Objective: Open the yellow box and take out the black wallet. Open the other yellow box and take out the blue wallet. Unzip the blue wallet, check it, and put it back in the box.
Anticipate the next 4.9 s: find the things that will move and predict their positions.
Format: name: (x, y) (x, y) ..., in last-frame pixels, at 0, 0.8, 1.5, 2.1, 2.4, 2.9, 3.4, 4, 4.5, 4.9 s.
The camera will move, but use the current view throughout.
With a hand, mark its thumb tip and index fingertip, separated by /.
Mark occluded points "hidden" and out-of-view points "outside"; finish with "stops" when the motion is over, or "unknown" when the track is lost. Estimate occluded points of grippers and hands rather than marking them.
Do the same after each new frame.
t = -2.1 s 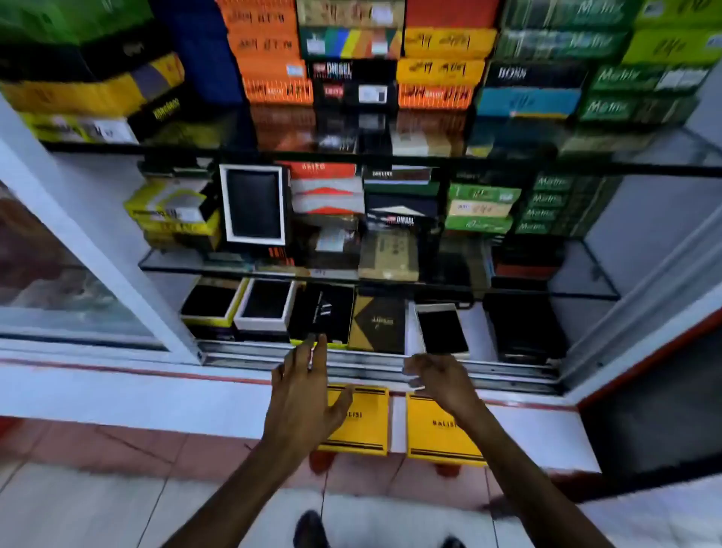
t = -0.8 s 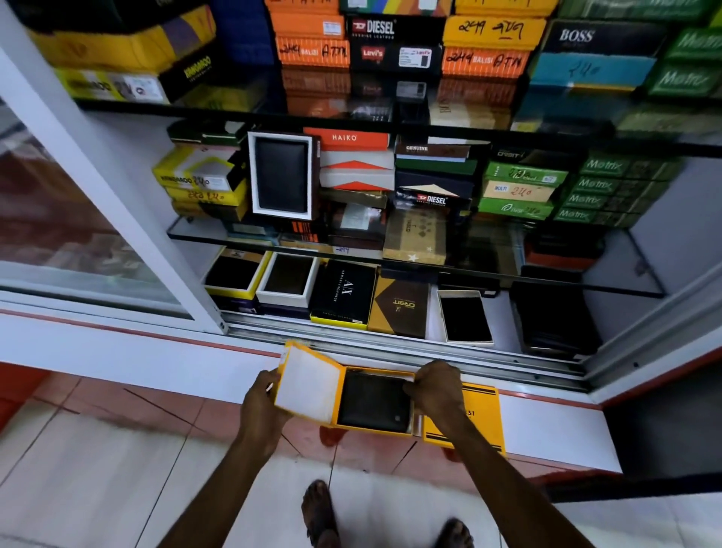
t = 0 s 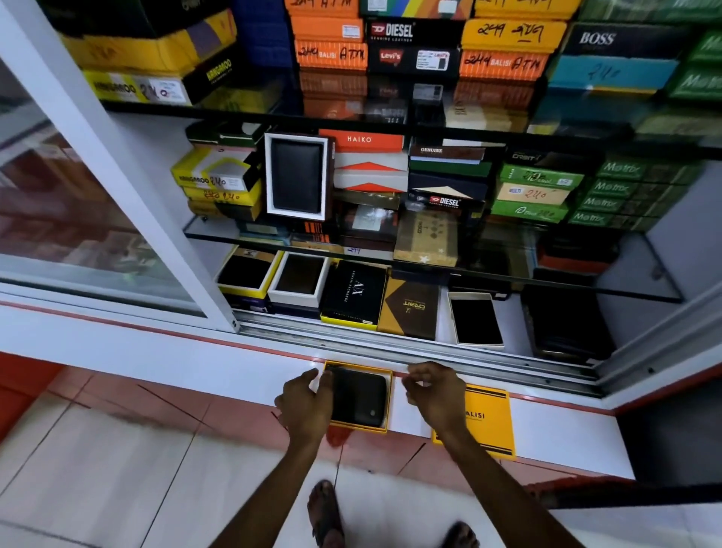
yellow wallet box: (475, 418) (481, 410) (504, 417) (483, 419) stops
blue zip wallet: hidden hidden (502, 416) (478, 418) (472, 420) (478, 390) (437, 346) (458, 302) (479, 278) (476, 271)
left hand: (327, 374)/(325, 378) (519, 411)/(449, 391) (405, 396)/(412, 390) (438, 410)/(445, 422) (443, 405)/(447, 412) (452, 358)/(456, 374) (464, 311)/(467, 342) (426, 299)/(453, 317) (446, 280)/(463, 283) (453, 286)/(458, 284)
right hand: (407, 382)/(409, 374) (545, 390)/(510, 411) (542, 426)/(537, 418) (512, 414)/(506, 407) (491, 400)/(496, 411) (510, 380)/(518, 391) (500, 314)/(488, 305) (483, 331)/(481, 322) (477, 327)/(471, 319) (518, 310)/(514, 301)

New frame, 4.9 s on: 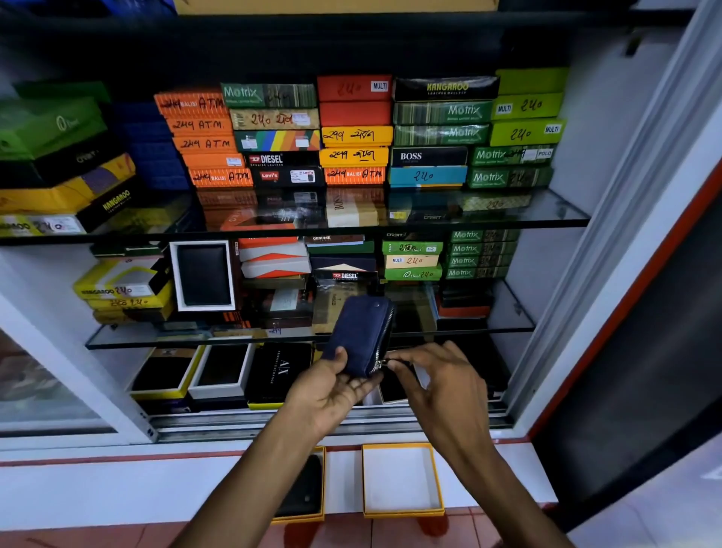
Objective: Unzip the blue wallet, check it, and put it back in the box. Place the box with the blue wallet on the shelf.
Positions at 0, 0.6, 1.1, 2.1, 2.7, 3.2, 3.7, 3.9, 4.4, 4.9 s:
yellow wallet box: (402, 479) (402, 479) (402, 479) (402, 479) (400, 448) (395, 290) (399, 270) stops
black zip wallet: (300, 488) (300, 488) (300, 488) (300, 488) (300, 488) (300, 488) (300, 488) (300, 488) (281, 483) (277, 479)
blue zip wallet: (359, 336) (382, 391) (373, 372) (400, 471) (399, 451) (395, 292) (399, 270) stops
left hand: (349, 351)/(358, 348) (358, 374)/(377, 363) (344, 361)/(353, 358) (380, 467)/(371, 455) (371, 447)/(367, 441) (365, 289)/(356, 277) (365, 294)/(359, 271) (311, 354)/(313, 338) (261, 477)/(255, 490) (255, 466)/(256, 482)
right hand: (394, 363)/(391, 356) (388, 335)/(382, 329) (422, 355)/(403, 353) (431, 471)/(425, 457) (437, 444)/(434, 434) (437, 285)/(436, 268) (429, 285)/(439, 259) (403, 351)/(397, 334) (300, 471)/(310, 472) (291, 459)/(307, 449)

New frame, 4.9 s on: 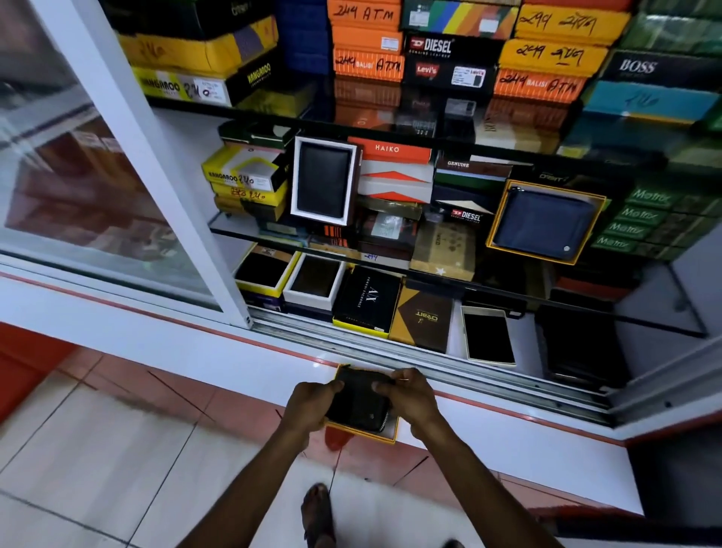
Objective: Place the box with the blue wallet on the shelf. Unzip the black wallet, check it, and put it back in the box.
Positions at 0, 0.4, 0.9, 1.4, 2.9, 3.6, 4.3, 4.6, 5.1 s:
black zip wallet: (361, 399) (380, 382) (406, 390) (408, 388) (463, 309) (474, 313) (527, 392) (481, 357) (399, 370)
left hand: (339, 380)/(337, 393) (366, 336)/(376, 351) (399, 334)/(407, 359) (403, 331)/(411, 356) (423, 311)/(434, 310) (421, 318)/(433, 316) (470, 347)/(481, 343) (417, 352)/(428, 323) (358, 369)/(362, 337)
right hand: (373, 384)/(389, 380) (422, 327)/(416, 334) (432, 330)/(415, 322) (442, 330)/(422, 319) (483, 329)/(489, 314) (511, 341)/(505, 333) (493, 290)/(486, 278) (499, 382)/(500, 343) (428, 392)/(437, 357)

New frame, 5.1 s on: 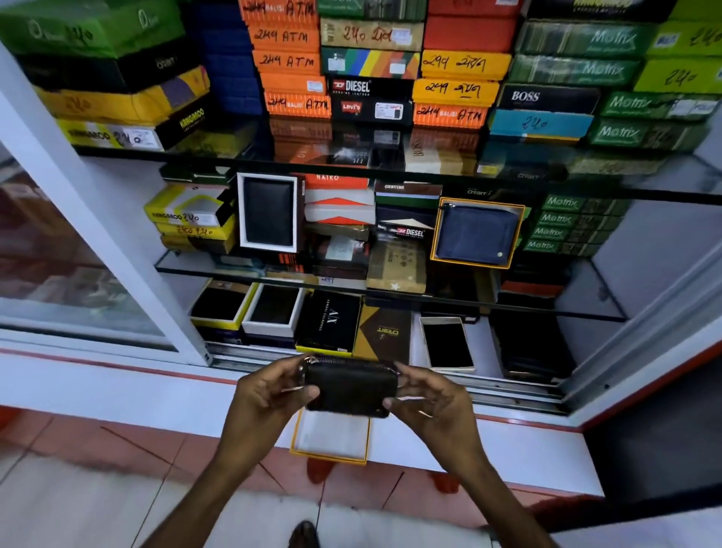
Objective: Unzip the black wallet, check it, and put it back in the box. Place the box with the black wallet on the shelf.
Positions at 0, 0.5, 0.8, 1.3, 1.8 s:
yellow wallet box: (332, 432) (333, 426) (337, 415) (374, 246) (377, 216)
black zip wallet: (350, 386) (333, 426) (337, 416) (374, 248) (377, 219)
left hand: (316, 391)/(316, 359) (311, 416)/(300, 410) (305, 407)/(307, 400) (343, 249)/(343, 231) (359, 239)/(346, 200)
right hand: (386, 405)/(392, 369) (361, 426)/(365, 418) (374, 415)/(375, 408) (413, 246)/(423, 226) (404, 242)/(411, 204)

